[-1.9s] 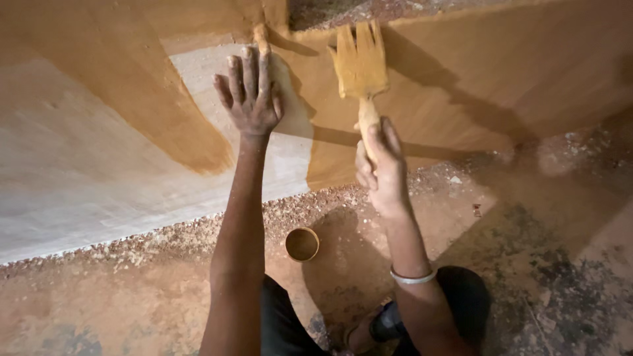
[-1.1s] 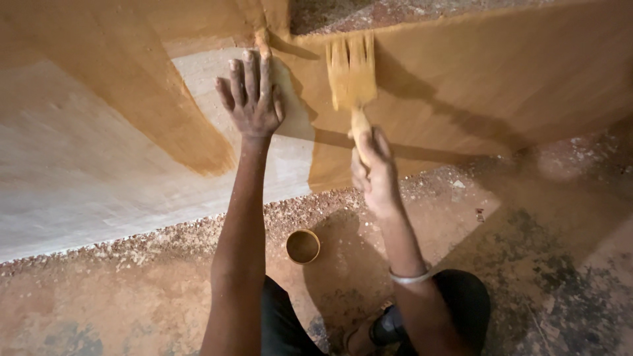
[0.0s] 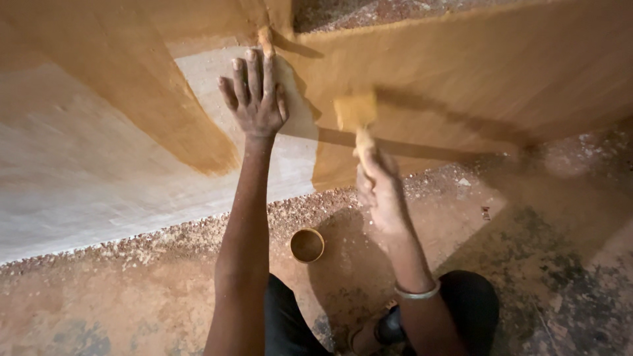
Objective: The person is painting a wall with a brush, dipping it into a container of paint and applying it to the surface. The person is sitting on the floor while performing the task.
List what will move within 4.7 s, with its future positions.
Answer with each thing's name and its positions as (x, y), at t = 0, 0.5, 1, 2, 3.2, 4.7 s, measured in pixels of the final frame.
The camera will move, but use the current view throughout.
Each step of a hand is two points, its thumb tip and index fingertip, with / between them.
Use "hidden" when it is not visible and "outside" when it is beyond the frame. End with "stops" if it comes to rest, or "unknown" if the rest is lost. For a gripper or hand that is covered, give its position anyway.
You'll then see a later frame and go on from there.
wide paint brush with ochre paint: (359, 123) (346, 175) (340, 87) (340, 169) (367, 84) (338, 115)
right hand: (369, 157)/(355, 165) (347, 182)/(338, 187) (352, 139)/(336, 138) (343, 190)/(338, 191) (376, 138)/(359, 135) (351, 156)/(337, 155)

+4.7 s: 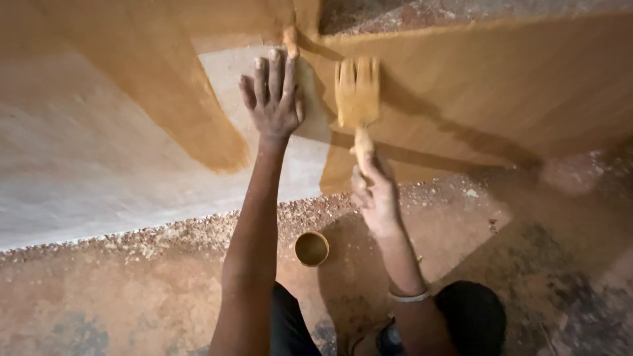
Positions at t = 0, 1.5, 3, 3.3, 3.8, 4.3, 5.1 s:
wide paint brush with ochre paint: (359, 119) (372, 125) (381, 158) (387, 136) (368, 171) (374, 86) (368, 110)
left hand: (296, 86)/(289, 60) (307, 44)/(298, 40) (312, 74)/(296, 39) (301, 104)/(283, 64) (306, 119)/(301, 75) (307, 131)/(302, 79) (315, 134)/(309, 83)
right hand: (370, 161)/(355, 159) (374, 162)/(361, 168) (385, 183)/(378, 185) (394, 167)/(383, 168) (370, 191)/(362, 189) (383, 145)/(363, 138) (377, 157)/(363, 150)

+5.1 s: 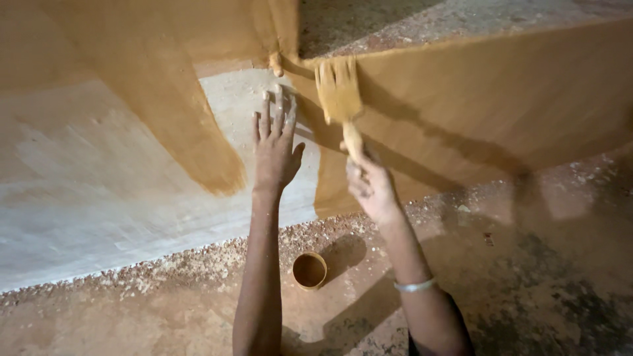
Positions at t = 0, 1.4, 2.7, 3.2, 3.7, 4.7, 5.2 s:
wide paint brush with ochre paint: (344, 115) (370, 94) (309, 273) (318, 278) (319, 283) stops
left hand: (302, 146)/(294, 99) (301, 156)/(292, 100) (289, 263)/(288, 259) (293, 266)/(290, 259) (295, 277)/(281, 270) stops
right hand: (356, 154)/(343, 151) (378, 138)/(363, 136) (317, 279)/(311, 274) (338, 294)/(327, 278) (336, 305)/(329, 287) (344, 313)/(335, 295) (345, 296)/(343, 299)

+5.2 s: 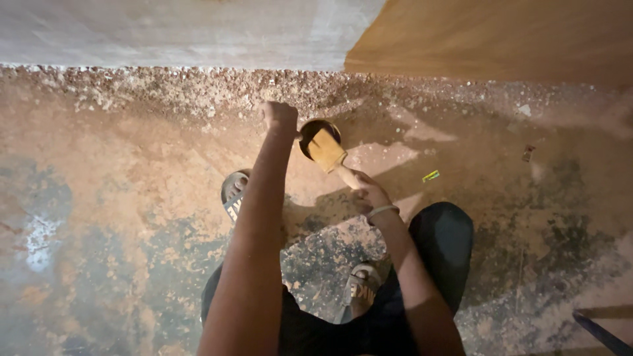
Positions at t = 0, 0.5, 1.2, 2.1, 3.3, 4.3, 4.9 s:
wide paint brush with ochre paint: (332, 159) (343, 166) (338, 155) (339, 163) (334, 153) outside outside
left hand: (301, 141)/(283, 120) (300, 141)/(283, 119) (293, 130)/(284, 116) (290, 131)/(285, 117) (298, 138)/(279, 117) unknown
right hand: (357, 177)/(354, 179) (368, 184)/(368, 196) (355, 177)/(355, 167) (355, 189)/(353, 167) (362, 188)/(353, 166) (463, 32)/outside outside

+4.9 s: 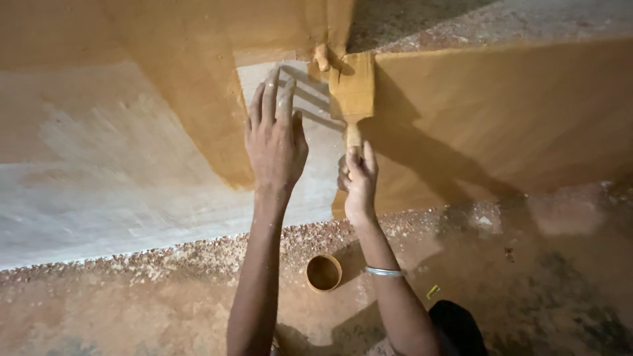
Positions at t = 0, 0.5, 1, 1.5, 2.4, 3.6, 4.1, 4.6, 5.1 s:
wide paint brush with ochre paint: (352, 112) (343, 134) (353, 127) (348, 110) (346, 123) (352, 125) (366, 133) (352, 105) (350, 120)
left hand: (295, 115)/(290, 81) (281, 128)/(291, 82) (289, 132)/(292, 88) (299, 134)/(294, 93) (318, 145)/(292, 83) (320, 123)/(285, 50) (325, 101)/(291, 39) (295, 83)/(294, 49) (293, 80)/(297, 47)
right hand: (354, 157)/(355, 147) (345, 160)/(343, 151) (352, 164)/(345, 158) (354, 163)/(348, 154) (351, 160)/(349, 155) (361, 165)/(358, 166) (359, 160)/(357, 145) stops

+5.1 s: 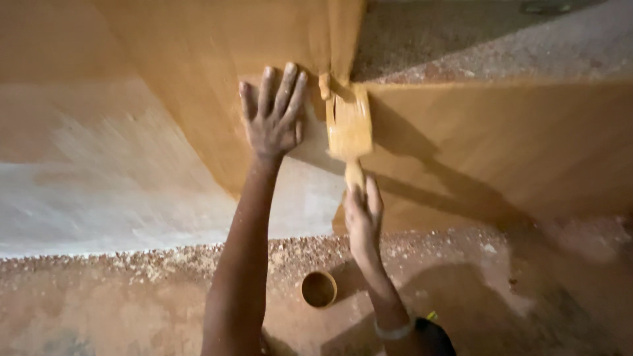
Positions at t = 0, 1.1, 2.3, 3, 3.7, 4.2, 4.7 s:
wide paint brush with ochre paint: (350, 147) (351, 150) (364, 162) (368, 140) (379, 151) (362, 146) (364, 161)
right hand: (354, 180)/(352, 172) (355, 190)/(349, 185) (369, 195)/(362, 186) (374, 194)/(365, 193) (376, 202)/(367, 196) (364, 196)/(360, 191) (368, 194)/(358, 188)

